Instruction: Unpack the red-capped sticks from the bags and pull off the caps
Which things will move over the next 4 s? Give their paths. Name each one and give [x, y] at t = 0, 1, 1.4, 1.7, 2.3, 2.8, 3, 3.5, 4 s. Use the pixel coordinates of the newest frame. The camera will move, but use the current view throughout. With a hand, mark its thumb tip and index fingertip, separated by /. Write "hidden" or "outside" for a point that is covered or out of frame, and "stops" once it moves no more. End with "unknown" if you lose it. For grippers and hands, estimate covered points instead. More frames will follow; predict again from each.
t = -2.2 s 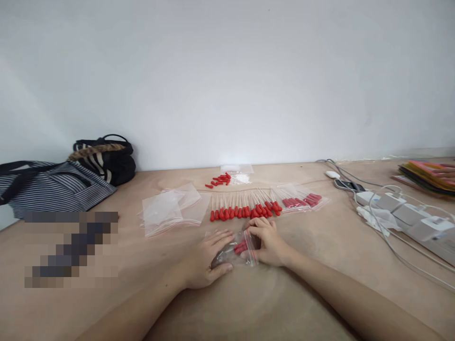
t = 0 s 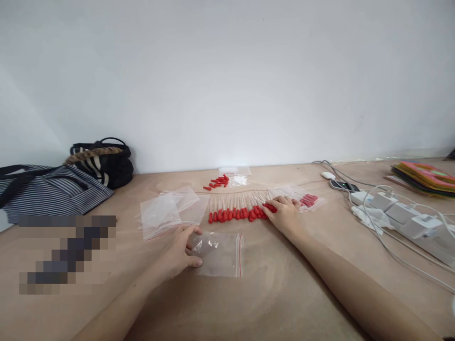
clear zip bag: [218, 255] [170, 212] stops
clear zip bag of droppers: [286, 193] [286, 193] [286, 193] [286, 200] [292, 195] [256, 214] [230, 253] [225, 253] [223, 251]
left hand: [197, 261]/[200, 238] [177, 192]/[179, 191] [222, 241]/[227, 238] [223, 244]/[229, 243] [223, 244]/[229, 244] [216, 235]/[221, 226] [224, 250]/[227, 231] [236, 274]/[238, 238] [236, 269]/[236, 235]
right hand: [263, 205]/[266, 205] [276, 214]/[265, 210] [287, 203]/[284, 199] [295, 200]/[301, 207] [305, 190]/[307, 194] [283, 203]/[284, 201] [249, 231]/[250, 228] [253, 252]/[250, 244] [242, 249]/[244, 254]

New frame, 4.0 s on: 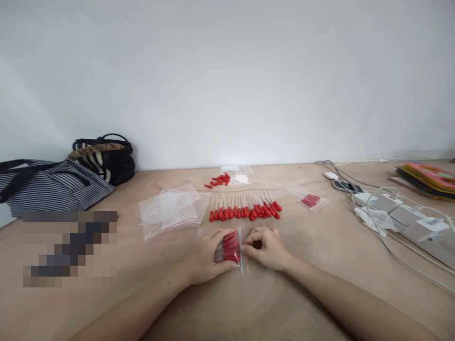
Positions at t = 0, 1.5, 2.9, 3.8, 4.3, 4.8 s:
clear zip bag of droppers: [224, 250] [218, 264] [221, 269] [232, 254] stops
left hand: [236, 268]/[236, 234] [243, 239]/[240, 247] [243, 243]/[242, 253] [233, 276]/[238, 235] [235, 270]/[240, 237] [235, 268]/[239, 238]
right hand: [242, 247]/[245, 253] [243, 251]/[248, 261] [247, 252]/[248, 261] [249, 249]/[247, 250] [252, 267]/[253, 251] [247, 265]/[250, 252]

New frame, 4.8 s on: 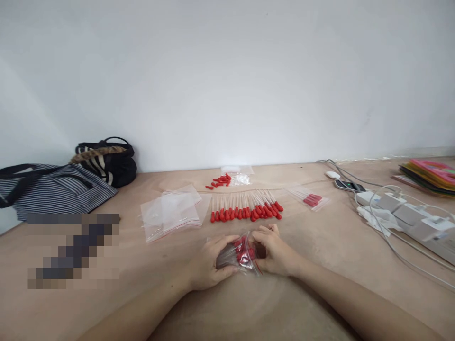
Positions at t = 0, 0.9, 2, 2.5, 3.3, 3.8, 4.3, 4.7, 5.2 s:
pair of red-capped droppers: [239, 255] [265, 249] [284, 202] stops
bunch of red-capped droppers: hidden hidden hidden hidden hidden [239, 253] [250, 251] stops
right hand: [249, 266]/[252, 253] [273, 254]/[275, 247] [281, 204]/[284, 207] [270, 227]/[270, 228] [245, 260]/[249, 247] [248, 268]/[253, 252] [260, 258]/[266, 251] [258, 253]/[263, 244] [258, 257]/[251, 249]

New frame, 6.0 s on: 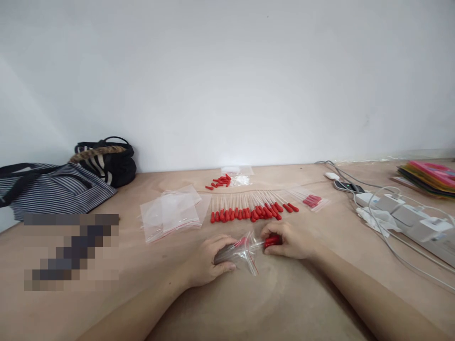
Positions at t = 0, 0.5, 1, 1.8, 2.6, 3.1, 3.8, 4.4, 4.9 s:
clear zip bag of droppers: [237, 253] [236, 253] [236, 252] [236, 252] [235, 250] [236, 252] [231, 256] [186, 206] [174, 207]
clear zip bag of droppers: [309, 200] [309, 200] [309, 200] [309, 200] [309, 200] [309, 200] [309, 200] [309, 200] [301, 208]
bunch of red-capped droppers: [262, 243] [301, 198] [292, 201] [291, 205] stops
red-capped dropper: hidden hidden hidden hidden [236, 243] [246, 244] [296, 203] stops
left hand: [236, 267]/[239, 244] [235, 266]/[240, 244] [235, 266]/[240, 243] [234, 266]/[239, 243] [234, 266]/[239, 240] [233, 266]/[238, 240] [216, 242]/[214, 233] [174, 209]/[169, 206] [168, 209]/[155, 204]
right hand: [268, 252]/[264, 244] [300, 207]/[304, 208] [290, 204]/[292, 206] [293, 199]/[296, 208] [249, 244]/[243, 238] [254, 245]/[255, 244] [299, 204]/[302, 214] [307, 200]/[307, 205] unknown

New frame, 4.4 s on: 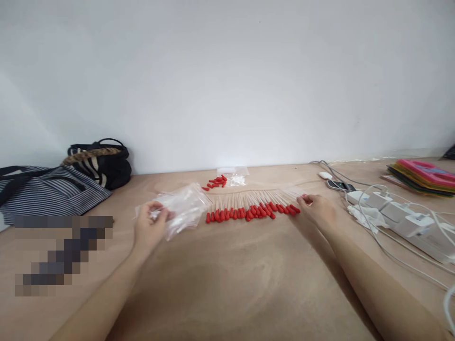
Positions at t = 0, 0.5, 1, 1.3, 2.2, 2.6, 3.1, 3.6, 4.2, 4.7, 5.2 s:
clear zip bag of droppers: [181, 207] [169, 209] [169, 209] [169, 209] [169, 209] [169, 209] hidden hidden hidden hidden hidden
clear zip bag of droppers: [300, 196] [287, 206] [268, 221] [251, 235] [216, 281] stops
left hand: [169, 211]/[165, 208] [164, 211]/[150, 206] [202, 228]/[204, 224] [204, 226]/[208, 221] [235, 240]/[240, 240] [236, 247]/[235, 252] [237, 242]/[234, 253] [238, 241]/[238, 253] stops

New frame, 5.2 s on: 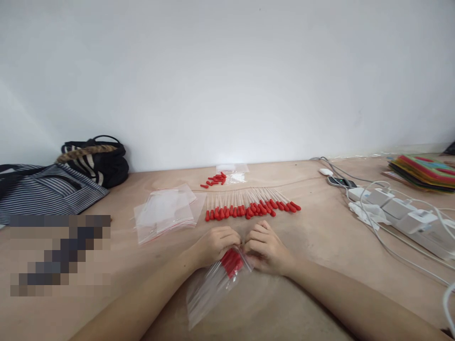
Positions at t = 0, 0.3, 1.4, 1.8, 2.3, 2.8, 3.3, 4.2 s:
clear zip bag of droppers: [218, 280] [216, 281] [220, 271] [227, 261] [230, 249] stops
bunch of red-capped droppers: hidden hidden hidden hidden hidden [234, 252] [247, 246] [280, 208]
left hand: [236, 243]/[239, 250] [237, 245]/[239, 253] [235, 257]/[239, 230] [229, 276]/[234, 238] [232, 264]/[238, 235] [232, 265]/[238, 237] [231, 263]/[237, 240] [230, 264]/[237, 242]
right hand: [246, 254]/[246, 255] [245, 252]/[244, 257] [248, 249]/[248, 254] [243, 252]/[239, 253] [249, 260]/[241, 248] [249, 261]/[248, 251] [265, 251]/[258, 248] [291, 208]/[297, 207]

